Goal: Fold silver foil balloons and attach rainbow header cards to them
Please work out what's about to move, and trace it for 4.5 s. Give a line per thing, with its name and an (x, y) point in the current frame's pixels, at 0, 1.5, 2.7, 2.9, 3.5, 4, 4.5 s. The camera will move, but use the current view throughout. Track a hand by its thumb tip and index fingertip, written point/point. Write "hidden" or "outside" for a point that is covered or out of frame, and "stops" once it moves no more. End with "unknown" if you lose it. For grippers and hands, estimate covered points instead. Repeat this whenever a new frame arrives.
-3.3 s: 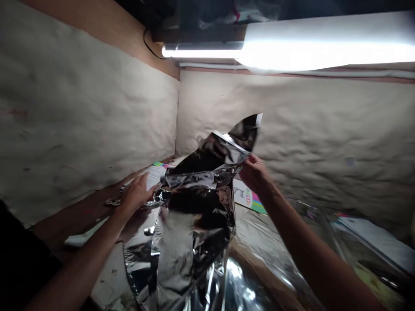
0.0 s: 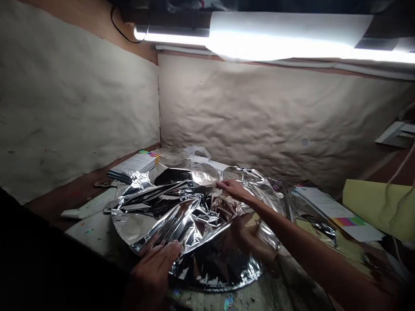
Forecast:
silver foil balloon: (191, 226) (232, 204) stops
silver foil balloon: (324, 246) (367, 291) (400, 284) outside outside (410, 286) outside
right hand: (217, 183)/(218, 188) outside (399, 230)/(383, 222) outside outside outside outside

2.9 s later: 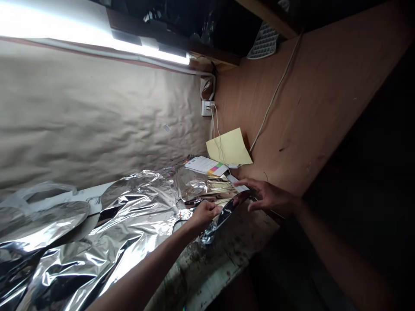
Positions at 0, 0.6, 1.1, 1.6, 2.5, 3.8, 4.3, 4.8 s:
silver foil balloon: (217, 194) (220, 195) (219, 198) (220, 198) (221, 198) (201, 205) (163, 195) (140, 217)
stack of rainbow header cards: (206, 165) (206, 165) (206, 165) (206, 165) (206, 165) (197, 166) (215, 156) (207, 167)
left hand: (228, 204)/(220, 218) (230, 214)/(219, 226) (231, 219)/(218, 217) (227, 214)/(215, 222) (230, 208)/(222, 211) (197, 238)/(205, 240) (139, 206)/(139, 206) unknown
right hand: (245, 204)/(234, 186) (254, 199)/(257, 203) (254, 205)/(251, 199) (255, 203)/(251, 200) (248, 221)/(243, 205) (197, 173)/(196, 167) (205, 153)/(205, 149) (177, 163)/(178, 171)

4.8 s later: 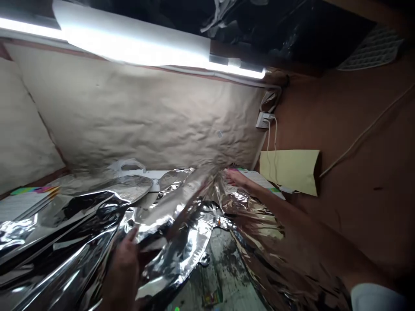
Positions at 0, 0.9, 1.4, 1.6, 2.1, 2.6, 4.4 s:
silver foil balloon: (199, 209) (160, 235) (151, 245) (150, 242) (159, 257) (161, 246) (178, 260)
right hand: (226, 170)/(224, 177) (163, 218)/(165, 216) (191, 205)/(189, 197) (185, 198)/(186, 186) (184, 204)/(184, 193) (184, 200)/(185, 190) outside

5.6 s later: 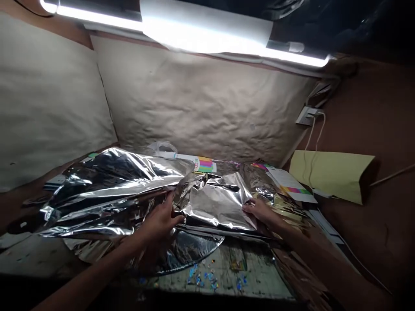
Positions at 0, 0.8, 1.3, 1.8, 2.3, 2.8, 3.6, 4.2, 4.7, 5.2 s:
silver foil balloon: (113, 194) (126, 218) (116, 219) (105, 210) stops
silver foil balloon: (217, 205) (214, 206) (213, 208) (221, 211) (214, 207) (210, 208) (220, 214) (212, 225) (216, 227) (213, 241)
left hand: (185, 217)/(180, 191) (95, 172)/(106, 171) (134, 163)/(134, 161) unknown
right hand: (240, 207)/(242, 206) (220, 216)/(217, 201) (220, 216)/(217, 201) (220, 186)/(218, 186) (202, 169)/(203, 168) (203, 178)/(203, 170) (242, 206)/(249, 206) (202, 179)/(202, 182) (215, 301)/(218, 247) (247, 268)/(238, 255)

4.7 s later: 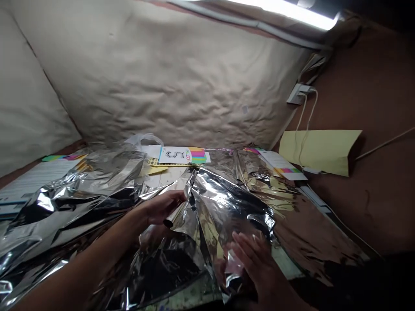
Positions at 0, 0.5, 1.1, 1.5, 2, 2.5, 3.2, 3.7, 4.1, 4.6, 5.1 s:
silver foil balloon: (224, 225) (224, 241) (221, 233) (220, 239) (220, 244) (223, 250) (226, 233) (220, 233) (223, 230) (217, 226) (215, 222)
right hand: (236, 304)/(232, 248) (263, 261)/(254, 252) (261, 242)/(254, 223) (269, 263)/(255, 246) (261, 282)/(248, 260) (263, 294)/(243, 284) (243, 220)/(245, 235) (238, 222)/(247, 233) (248, 222)/(240, 208) (232, 248)/(225, 216) unknown

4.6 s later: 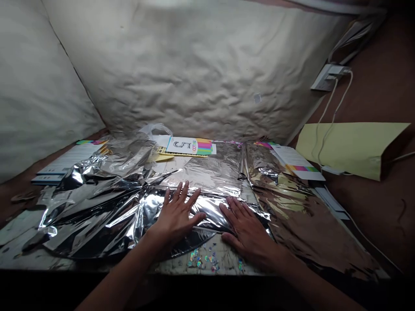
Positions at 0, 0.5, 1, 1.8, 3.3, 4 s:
silver foil balloon: (211, 213) (210, 209) (212, 223) (208, 249) (204, 224) (220, 250)
left hand: (204, 214)/(200, 189) (201, 209)/(193, 186) (203, 219)/(207, 201) (198, 229)/(206, 219) (192, 242)/(184, 247) (201, 306)/(214, 242)

